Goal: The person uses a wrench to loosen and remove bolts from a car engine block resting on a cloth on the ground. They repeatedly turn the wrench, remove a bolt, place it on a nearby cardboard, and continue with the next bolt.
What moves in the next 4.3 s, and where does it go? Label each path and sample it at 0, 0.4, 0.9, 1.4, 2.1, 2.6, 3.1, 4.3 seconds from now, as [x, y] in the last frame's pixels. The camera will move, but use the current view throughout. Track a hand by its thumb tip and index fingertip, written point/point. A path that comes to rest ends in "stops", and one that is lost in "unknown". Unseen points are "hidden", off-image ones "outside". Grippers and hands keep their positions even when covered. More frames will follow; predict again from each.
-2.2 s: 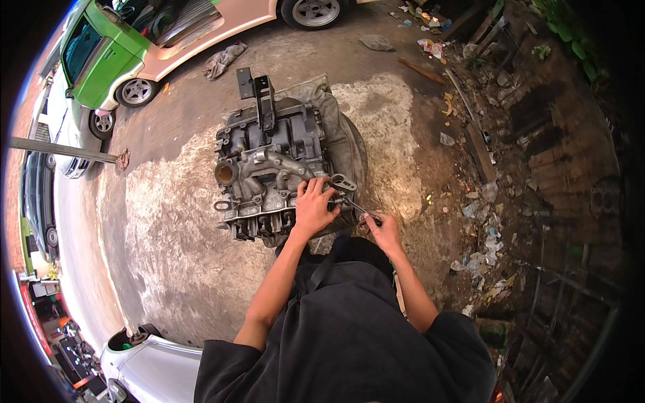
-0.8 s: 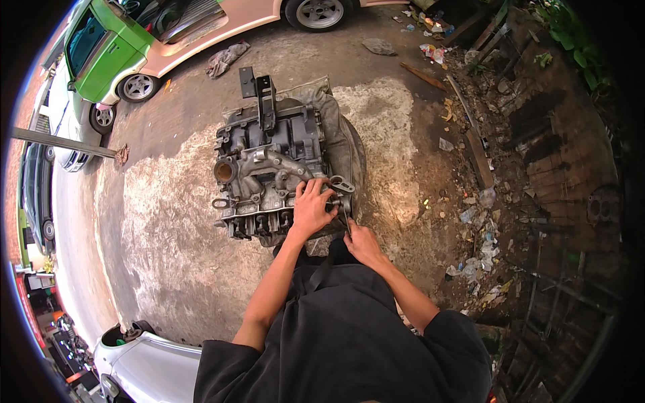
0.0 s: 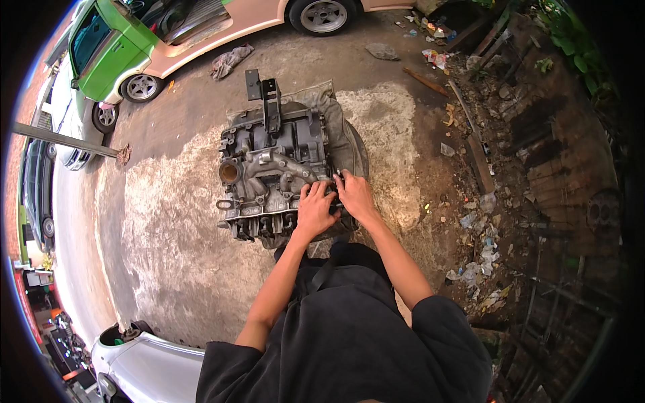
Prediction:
metal wrench: [340, 181] [364, 204] [366, 206] [361, 206] [352, 220] stops
right hand: [337, 176]/[343, 177] [367, 197]/[369, 201] [371, 199]/[371, 205] [363, 206]/[366, 207] [352, 232]/[357, 228] [352, 235]/[356, 230] [348, 234]/[355, 229] [348, 229]/[355, 227]

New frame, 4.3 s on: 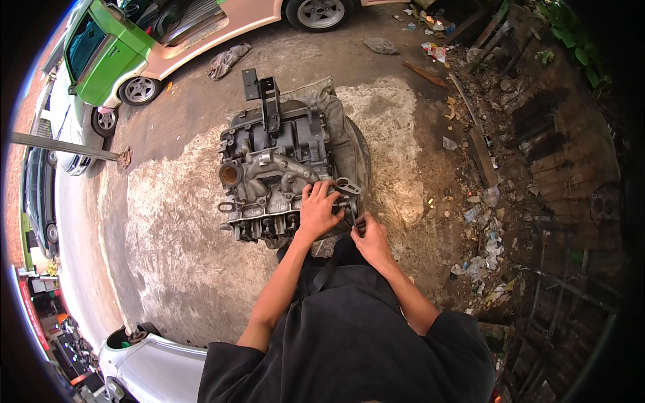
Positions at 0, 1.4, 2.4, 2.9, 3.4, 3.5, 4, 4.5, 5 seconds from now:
metal wrench: [354, 219] [352, 220] [362, 185] [355, 217] [351, 219] [350, 220] [356, 205] [354, 190] [366, 195]
right hand: [351, 228]/[358, 226] [348, 230]/[352, 220] [357, 177]/[365, 175] [355, 226]/[357, 218] [351, 230]/[352, 221] [349, 231]/[350, 221] [353, 204]/[355, 196] [350, 187]/[356, 183] [366, 192]/[371, 194]

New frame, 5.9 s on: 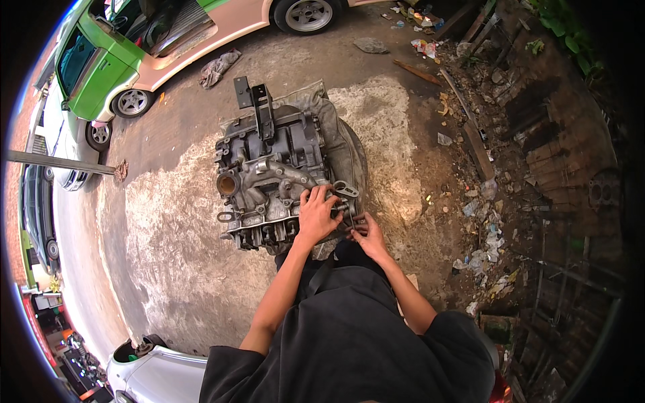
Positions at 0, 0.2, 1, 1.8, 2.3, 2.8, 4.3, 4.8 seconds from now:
metal wrench: [352, 219] [352, 219] [352, 202] [363, 199] [353, 217] [350, 221] [343, 183] [351, 181]
right hand: [352, 231]/[354, 220] [353, 233]/[355, 222] [351, 201]/[353, 194] [365, 197]/[369, 198] [353, 226]/[359, 224] [347, 228]/[354, 226] [339, 173]/[344, 182] [348, 167]/[353, 179]

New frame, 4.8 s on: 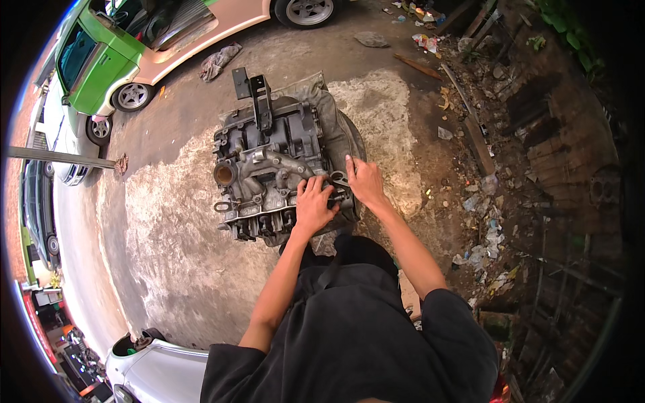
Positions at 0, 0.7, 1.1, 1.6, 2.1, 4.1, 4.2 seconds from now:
metal wrench: [349, 171] [358, 205] [349, 211] [347, 212] [348, 213] [344, 217] [344, 217]
right hand: [346, 157]/[351, 170] [358, 209]/[360, 203] [346, 220]/[353, 214] [343, 221]/[351, 216] [344, 223]/[351, 215] [343, 207]/[341, 218] [343, 206]/[342, 219]

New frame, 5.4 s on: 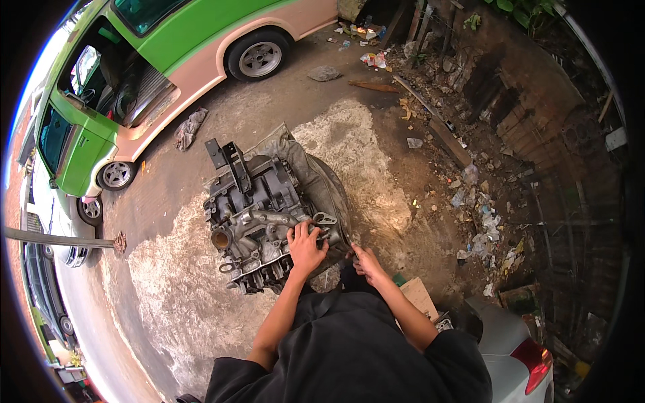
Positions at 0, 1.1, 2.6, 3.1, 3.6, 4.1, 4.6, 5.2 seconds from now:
metal wrench: [348, 242] [341, 343] [419, 315] [420, 311] [431, 317] [418, 310] [372, 272] [363, 238]
small metal bolt: hidden [330, 322] [419, 316] [418, 313] [430, 311] [406, 302] [353, 271] [320, 251]
left hand: [325, 242]/[320, 233] [331, 326]/[336, 324] [416, 318]/[422, 315] [414, 315]/[422, 312] [428, 316]/[432, 311] [403, 303]/[403, 300] [347, 276]/[347, 272] [321, 260]/[320, 248]
right hand: [352, 241]/[349, 258] [352, 340]/[339, 338] [416, 317]/[420, 316] [415, 314]/[418, 315] [427, 319]/[431, 318] [406, 307]/[414, 302] [359, 273]/[360, 270] [350, 243]/[352, 238]

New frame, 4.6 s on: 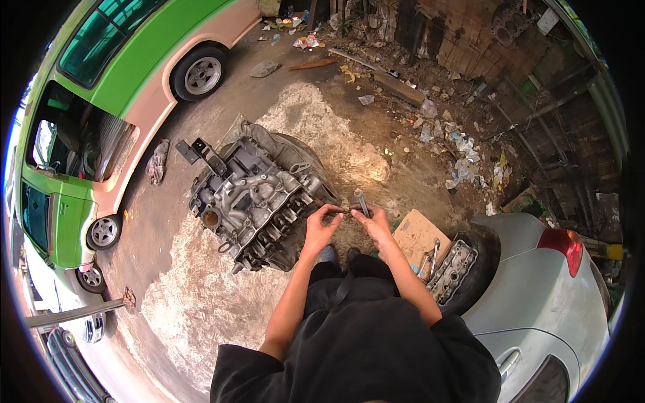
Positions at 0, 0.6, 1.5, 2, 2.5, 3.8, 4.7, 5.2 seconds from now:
metal wrench: [363, 206] [345, 187] [323, 188] [321, 188] [324, 189] [337, 199] [327, 198] [325, 191]
small metal bolt: [345, 211] [306, 202] hidden hidden hidden hidden hidden hidden
left hand: [341, 216]/[339, 212] [310, 210]/[305, 198] [313, 205]/[298, 189] [312, 206]/[298, 190] [312, 211]/[303, 191] [317, 211]/[311, 192] stops
right hand: [351, 211]/[351, 209] [335, 195]/[335, 190] [317, 200]/[316, 191] [317, 197]/[318, 191] [318, 194]/[320, 188] [333, 194]/[330, 197] [322, 194]/[318, 195] [319, 196]/[318, 194]

